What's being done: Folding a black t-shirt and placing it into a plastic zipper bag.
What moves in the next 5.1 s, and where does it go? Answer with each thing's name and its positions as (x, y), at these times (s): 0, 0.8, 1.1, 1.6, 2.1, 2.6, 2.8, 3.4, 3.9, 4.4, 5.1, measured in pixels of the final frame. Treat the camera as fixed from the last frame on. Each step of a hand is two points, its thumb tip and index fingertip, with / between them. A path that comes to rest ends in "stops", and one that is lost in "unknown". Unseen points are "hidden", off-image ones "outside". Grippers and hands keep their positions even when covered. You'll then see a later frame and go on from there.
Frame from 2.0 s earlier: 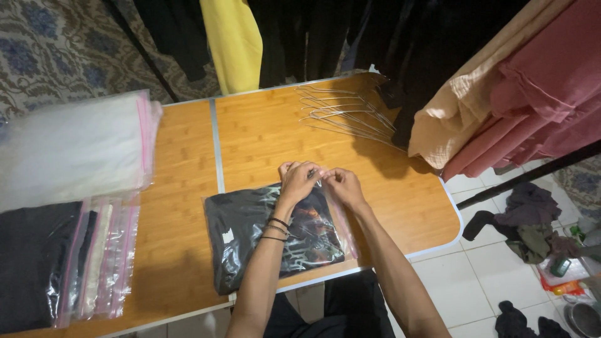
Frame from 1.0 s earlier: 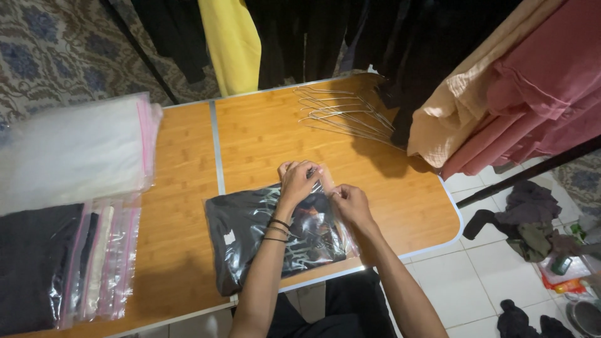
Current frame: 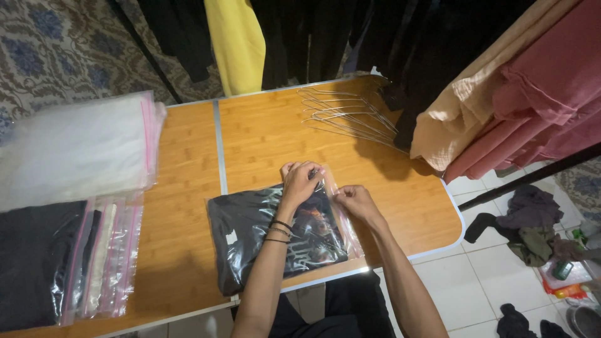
right hand: (335, 198)/(336, 203) (337, 198)/(334, 199) (337, 198)/(333, 199) (337, 195)/(335, 198) (338, 197)/(337, 200) (343, 206)/(338, 207) (341, 208)/(339, 209) (341, 205)/(338, 206) (347, 216)/(342, 217) stops

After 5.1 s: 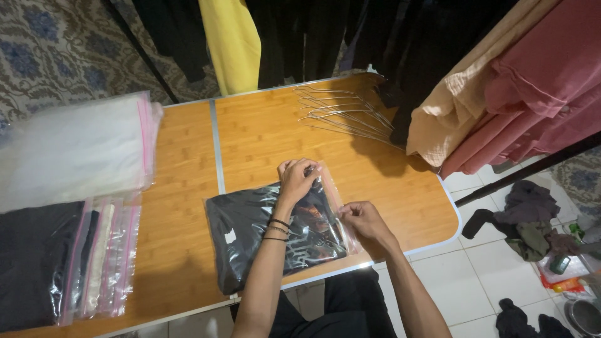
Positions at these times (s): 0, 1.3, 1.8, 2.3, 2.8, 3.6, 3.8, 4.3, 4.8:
right hand: (342, 216)/(338, 217) (348, 224)/(345, 227) (346, 225)/(343, 227) (349, 229)/(345, 228) (351, 229)/(347, 230) (354, 238)/(353, 238) (355, 238)/(352, 236) (355, 242)/(354, 246) (357, 242)/(361, 245)

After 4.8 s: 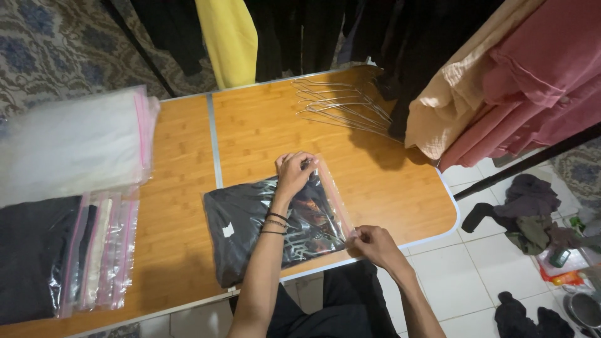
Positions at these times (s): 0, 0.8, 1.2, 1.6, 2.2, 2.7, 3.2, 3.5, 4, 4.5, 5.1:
clear zipper bag with black printed t-shirt: (280, 223) (279, 223) (278, 222) (296, 187) (293, 219) (296, 236) (282, 200) (280, 196) (276, 201) stops
left hand: (317, 162)/(314, 161) (318, 161)/(314, 161) (317, 157)/(313, 157) (293, 119)/(295, 118) (234, 244)/(240, 239) (267, 237)/(264, 229) (250, 189)/(237, 191) (251, 179)/(240, 184) (266, 183)/(250, 168) stops
right hand: (356, 238)/(360, 241) (356, 240)/(355, 241) (345, 244)/(352, 243) (356, 195)/(356, 190) (346, 236)/(346, 231) (333, 212)/(332, 205) (315, 173)/(323, 175) (309, 167)/(321, 170) (290, 178)/(293, 167) (281, 181)/(288, 161) (280, 182)/(289, 162)

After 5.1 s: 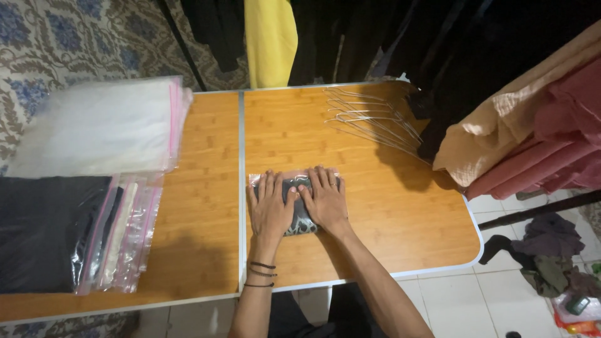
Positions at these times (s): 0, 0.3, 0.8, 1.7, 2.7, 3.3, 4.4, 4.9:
clear zipper bag with black printed t-shirt: (296, 205) (296, 206) (296, 206) (297, 204) (297, 203) (297, 205) (299, 199) (311, 201)
left hand: (293, 188)/(277, 173) (292, 190)/(278, 175) (293, 190)/(279, 175) (291, 189)/(279, 170) (298, 170)/(300, 169) (297, 171)/(294, 162) (264, 236)/(247, 206) (246, 209)/(244, 203)
right hand: (302, 189)/(313, 169) (302, 190)/(313, 170) (303, 190)/(313, 170) (305, 188)/(316, 167) (317, 187)/(326, 166) (320, 185)/(334, 165) (337, 204)/(336, 188) (367, 191)/(371, 181)

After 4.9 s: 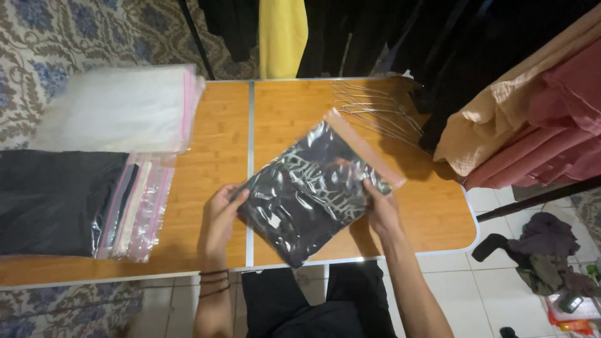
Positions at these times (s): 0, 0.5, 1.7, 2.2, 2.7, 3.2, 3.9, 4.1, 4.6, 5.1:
clear zipper bag with black printed t-shirt: (313, 189) (294, 198) (294, 197) (297, 200) (288, 210) (279, 211) (139, 194) (55, 198) (28, 208) (33, 210)
left hand: (250, 193)/(247, 188) (278, 195)/(256, 177) (269, 196)/(260, 185) (265, 206)/(229, 191) (246, 208)/(232, 196) (240, 208)/(226, 194) (85, 194)/(54, 175) outside outside outside
right hand: (367, 181)/(371, 172) (352, 198)/(369, 180) (303, 198)/(312, 173) (305, 201)/(319, 178) (319, 204)/(333, 183) (317, 208)/(341, 184) (209, 192)/(210, 169) (151, 191)/(159, 169) (109, 200)/(120, 183) (105, 204)/(113, 198)

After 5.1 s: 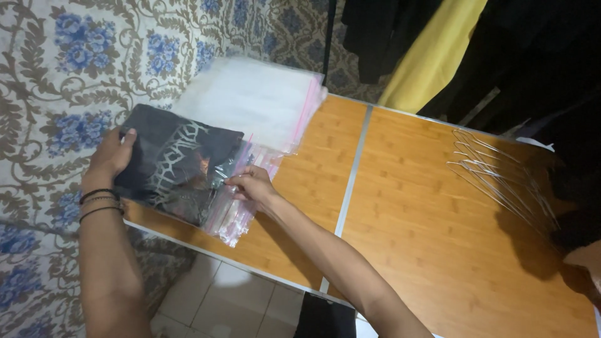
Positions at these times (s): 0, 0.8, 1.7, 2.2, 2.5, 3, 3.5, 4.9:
clear zipper bag with black printed t-shirt: (180, 167) (191, 169) (190, 170) (192, 171) (192, 169) (188, 173) (207, 180) (207, 180)
left hand: (131, 129)/(118, 124) (177, 131)/(160, 115) (179, 133)/(162, 119) (178, 135)/(162, 120) (178, 135)/(161, 120) (145, 138)/(132, 112) (324, 189)/(325, 174) (409, 257)/(405, 238)
right hand: (229, 180)/(234, 176) (186, 196)/(196, 155) (191, 199)/(200, 157) (190, 199)/(199, 159) (190, 197)/(199, 156) (203, 192)/(208, 159) (322, 193)/(323, 169) (443, 263)/(449, 248)

